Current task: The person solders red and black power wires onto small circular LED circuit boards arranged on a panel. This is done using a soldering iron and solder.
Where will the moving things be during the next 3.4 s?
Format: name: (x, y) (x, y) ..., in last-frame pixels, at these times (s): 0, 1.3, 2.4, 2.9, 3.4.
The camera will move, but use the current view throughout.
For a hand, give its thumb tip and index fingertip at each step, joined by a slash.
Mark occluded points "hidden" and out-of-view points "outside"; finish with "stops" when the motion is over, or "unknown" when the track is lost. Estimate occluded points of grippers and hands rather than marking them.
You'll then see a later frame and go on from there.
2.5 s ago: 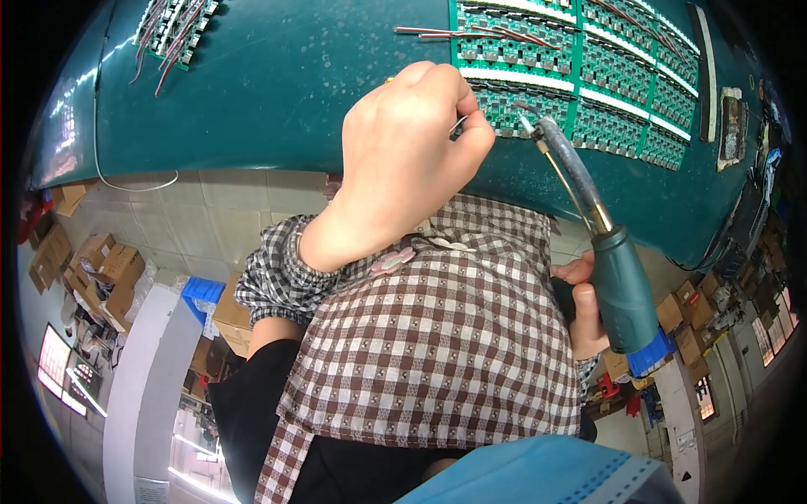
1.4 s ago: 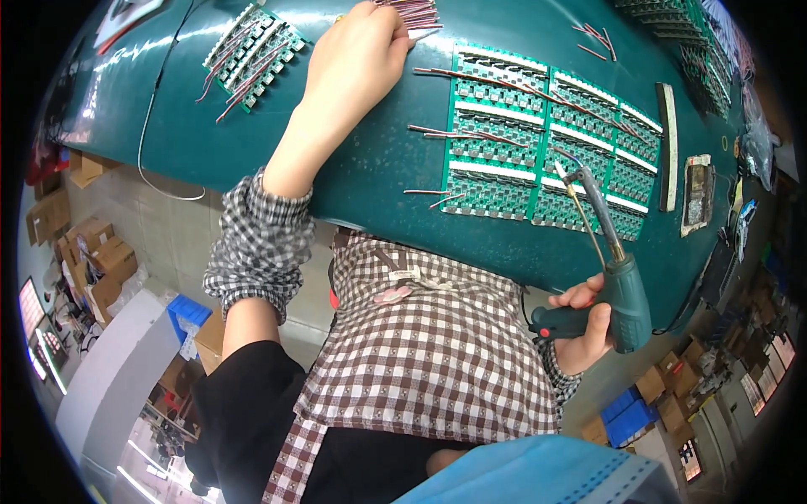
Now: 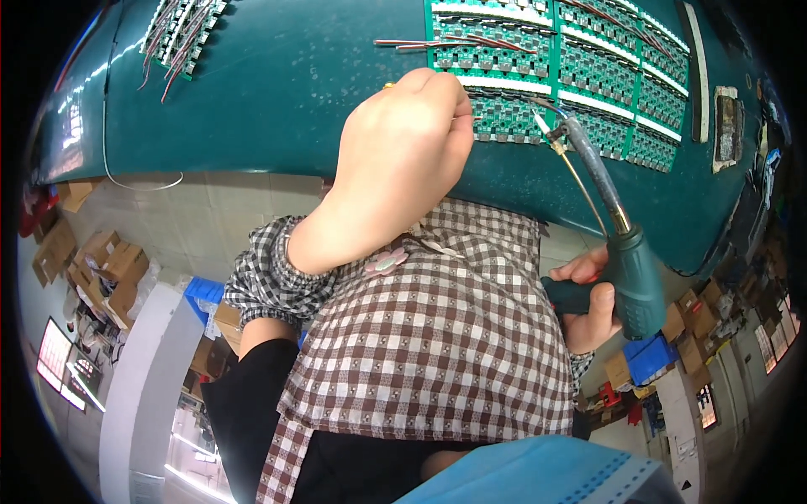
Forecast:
green soldering gun: (633, 267) (612, 273) (603, 267) stops
right hand: (608, 287)/(609, 234) (574, 293)/(580, 258) (553, 283)/(572, 247) stops

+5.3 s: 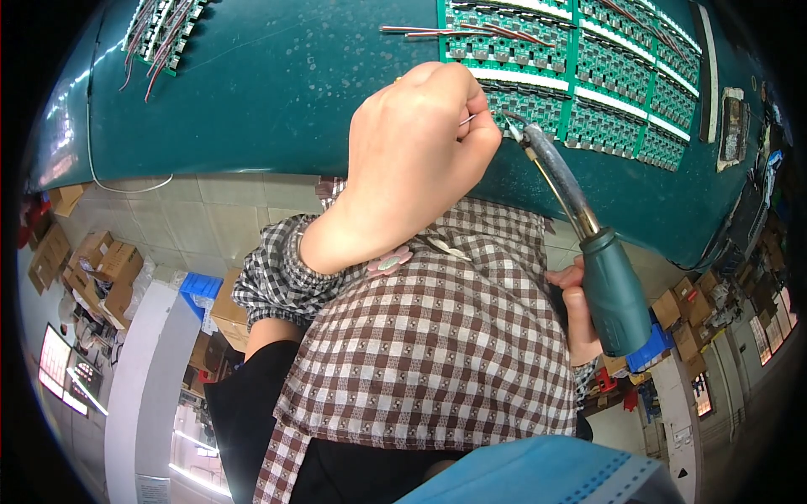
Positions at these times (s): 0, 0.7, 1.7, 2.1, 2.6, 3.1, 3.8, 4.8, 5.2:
green soldering gun: (612, 273) (612, 272) (608, 269) (610, 271) (609, 271) (611, 273) (623, 274) (663, 258) (655, 266)
left hand: (471, 111)/(468, 108) (470, 114)/(467, 111) (472, 112)/(469, 109) (472, 113)/(468, 109) (472, 113)/(468, 109) (472, 114)/(468, 109) (470, 113)/(466, 108) outside (482, 110)/(488, 99)
right hand: (561, 291)/(577, 253) (565, 290)/(577, 250) (561, 287)/(581, 246) (562, 290)/(580, 249) (558, 288)/(577, 249) (561, 290)/(579, 253) (579, 288)/(588, 250) (636, 267)/(634, 228) (621, 280)/(625, 236)

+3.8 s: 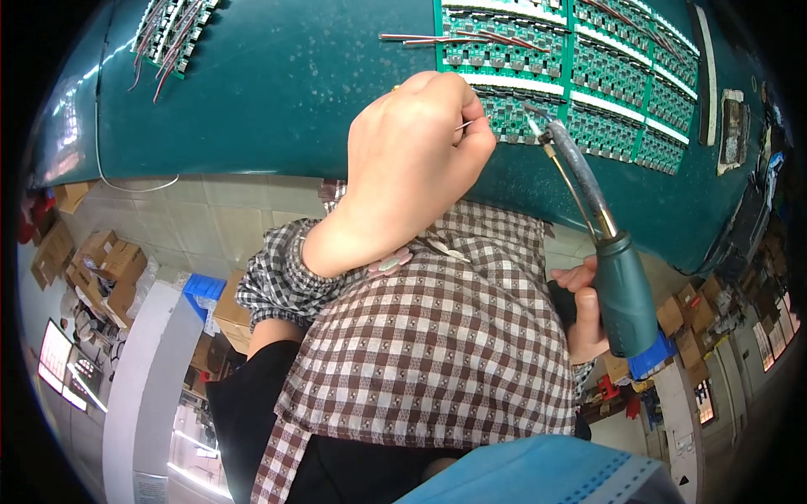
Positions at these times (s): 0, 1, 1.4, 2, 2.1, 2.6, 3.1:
green soldering gun: (622, 277) (661, 261) (654, 269) (632, 279) (630, 279) (626, 278) (620, 276)
short red, black and white wire: hidden hidden (471, 111) (477, 122) (478, 121) (486, 122) (490, 120)
left hand: (470, 118)/(466, 114) outside (481, 115)/(486, 105) (483, 116)/(482, 114) (486, 116)/(483, 114) stops
right hand: (577, 291)/(587, 253) (634, 270)/(633, 232) (619, 283)/(624, 239) (603, 290)/(611, 245) (601, 293)/(610, 246) (589, 293)/(588, 266) (578, 292)/(588, 255)

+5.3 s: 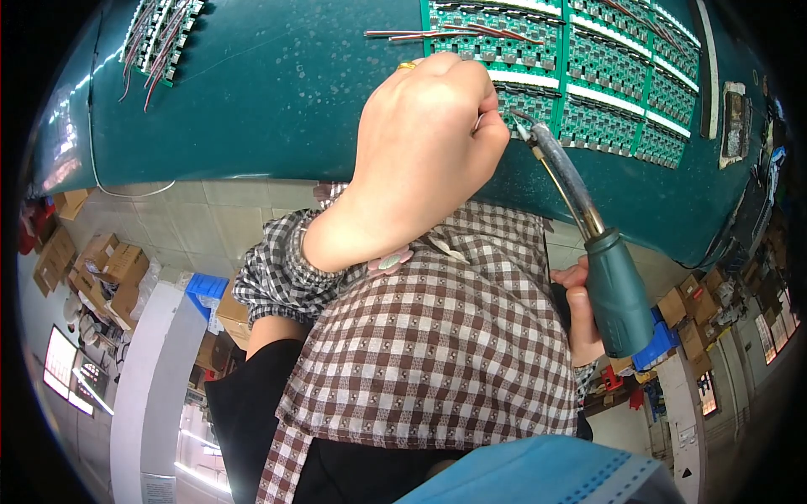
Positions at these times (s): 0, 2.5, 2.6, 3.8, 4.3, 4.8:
right hand: (568, 291)/(579, 257) (567, 289)/(579, 257) (567, 289)/(579, 258) (559, 287)/(574, 254) (552, 288)/(570, 259) (566, 291)/(579, 257)

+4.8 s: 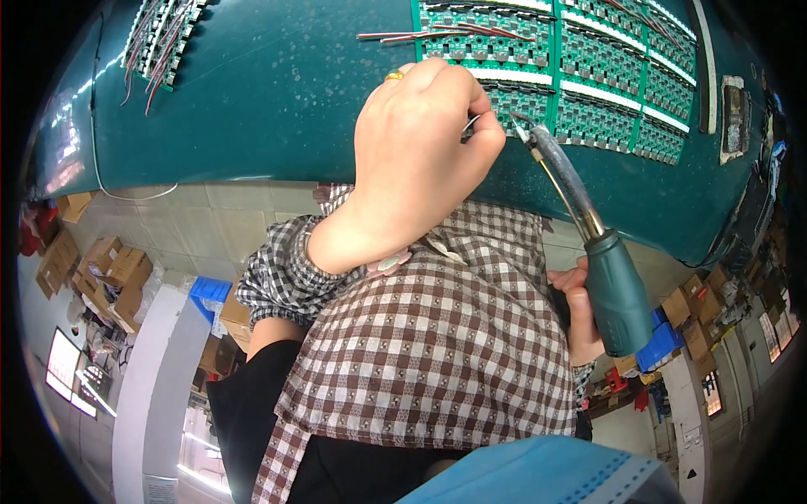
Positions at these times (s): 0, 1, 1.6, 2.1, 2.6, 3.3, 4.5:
green soldering gun: (615, 275) (738, 267) (717, 253) (714, 239) (704, 242) hidden (676, 256)
left hand: (477, 114)/(475, 110) (447, 134)/(484, 53) outside outside outside outside (487, 94)/(487, 87)
right hand: (568, 290)/(581, 255) (735, 243)/(734, 237) (706, 252)/(701, 222) (701, 243)/(693, 211) (690, 247)/(683, 214) unknown

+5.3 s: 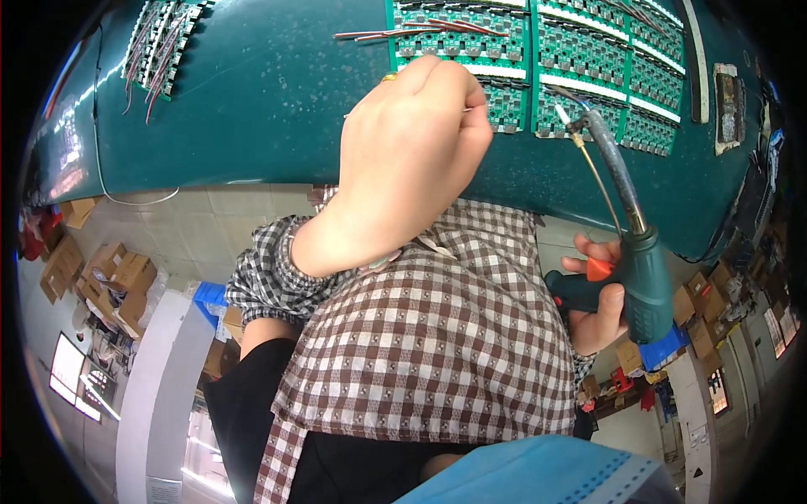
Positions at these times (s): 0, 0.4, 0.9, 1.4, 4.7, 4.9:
green soldering gun: (644, 271) (637, 274) (619, 276) (611, 272) (609, 277) (612, 278)
right hand: (615, 290)/(616, 233) (609, 293)/(614, 235) (581, 292)/(589, 247) (564, 289)/(581, 245) (558, 290)/(580, 252) (561, 293)/(581, 252)

